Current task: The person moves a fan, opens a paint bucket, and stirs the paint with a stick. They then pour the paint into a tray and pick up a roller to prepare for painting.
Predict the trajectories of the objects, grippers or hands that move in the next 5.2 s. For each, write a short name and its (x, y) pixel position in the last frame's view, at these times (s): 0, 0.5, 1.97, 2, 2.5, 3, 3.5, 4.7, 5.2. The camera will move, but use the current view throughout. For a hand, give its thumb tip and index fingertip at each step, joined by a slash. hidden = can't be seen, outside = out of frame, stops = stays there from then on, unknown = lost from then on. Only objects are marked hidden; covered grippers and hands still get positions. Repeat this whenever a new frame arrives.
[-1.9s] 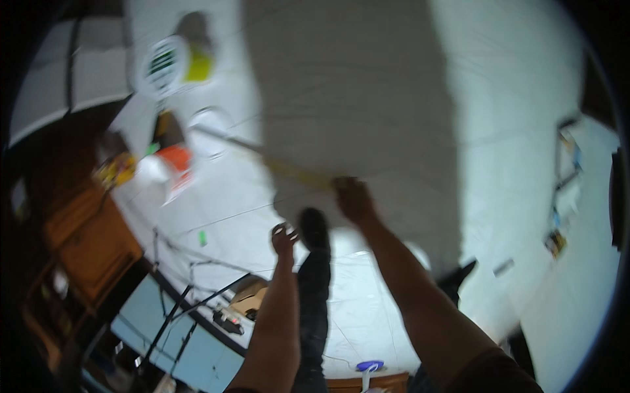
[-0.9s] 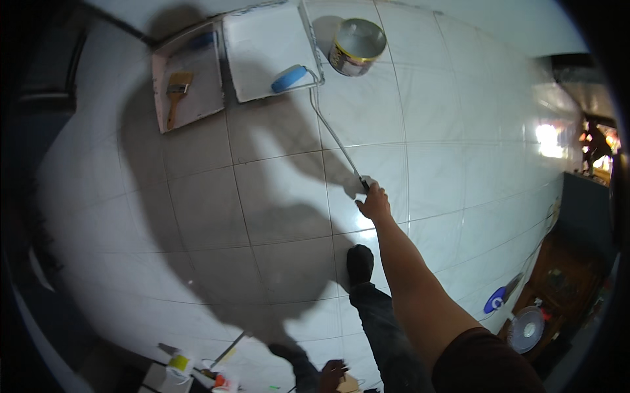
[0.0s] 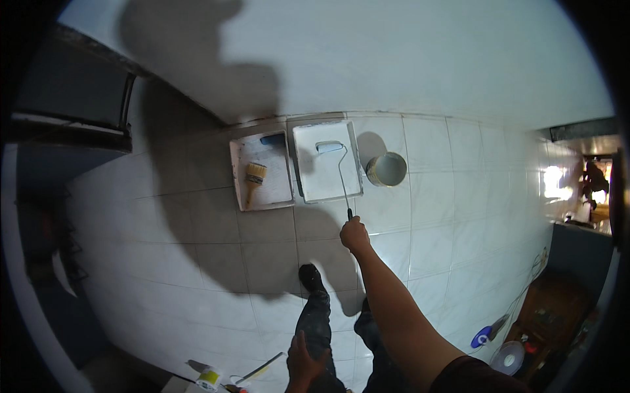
long-handled blue paint roller: (343, 182) (327, 205) (323, 169) (323, 171) (324, 209) (319, 196) (313, 190) (306, 216) (307, 196)
left hand: (329, 353)/(300, 333) (330, 352)/(306, 337) (339, 352)/(316, 342) (339, 352)/(315, 342) (337, 352)/(314, 341) (338, 350)/(312, 339) (336, 351)/(309, 339) stops
right hand: (348, 224)/(354, 225) (357, 260)/(366, 261) (352, 207)/(361, 214) (354, 210)/(363, 218) (363, 255)/(371, 260) (359, 237)/(369, 245) (340, 232)/(349, 234) (345, 265)/(356, 265) (348, 240)/(358, 239)

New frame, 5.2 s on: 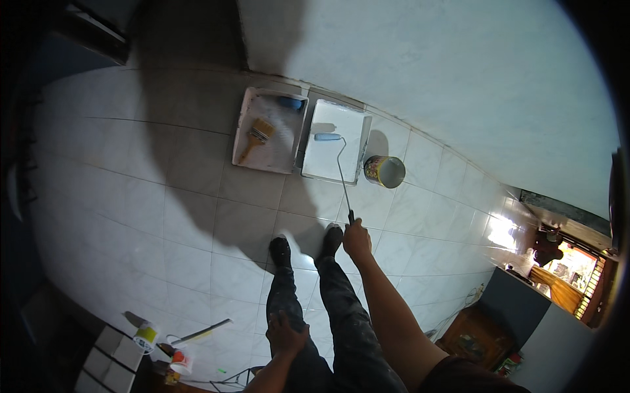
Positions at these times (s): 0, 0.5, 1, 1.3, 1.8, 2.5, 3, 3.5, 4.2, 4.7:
long-handled blue paint roller: (343, 177) (344, 180) (330, 196) (333, 165) (335, 171) (340, 186) (330, 177) (336, 211) (329, 187) (320, 216)
left hand: (307, 328)/(279, 312) (305, 329)/(278, 314) (304, 326)/(276, 309) (300, 326)/(272, 307) (295, 313)/(276, 296) (224, 262)/(206, 226) (202, 213)/(201, 187) (264, 207)/(261, 173) (223, 207)/(215, 174) (214, 220)/(200, 182)
right hand: (347, 225)/(355, 227) (345, 227)/(348, 231) (333, 243)/(339, 245) (333, 211)/(334, 213) (328, 217)/(329, 220) (343, 247)/(339, 249) (331, 225)/(330, 223) (326, 252)/(329, 250) (324, 232)/(328, 235) (316, 265)/(321, 267)

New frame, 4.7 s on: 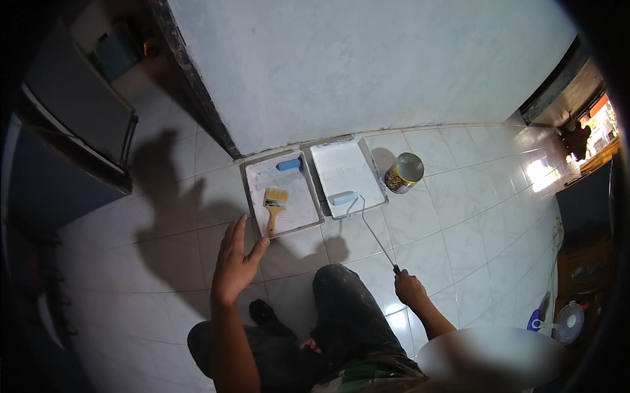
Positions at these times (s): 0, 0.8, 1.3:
long-handled blue paint roller: (371, 231) (371, 237) (370, 210)
left hand: (266, 239)/(242, 218) (268, 256)/(241, 230) (264, 256)/(236, 230)
right hand: (395, 277)/(402, 278) (395, 283)/(401, 282) (397, 251)/(404, 253)

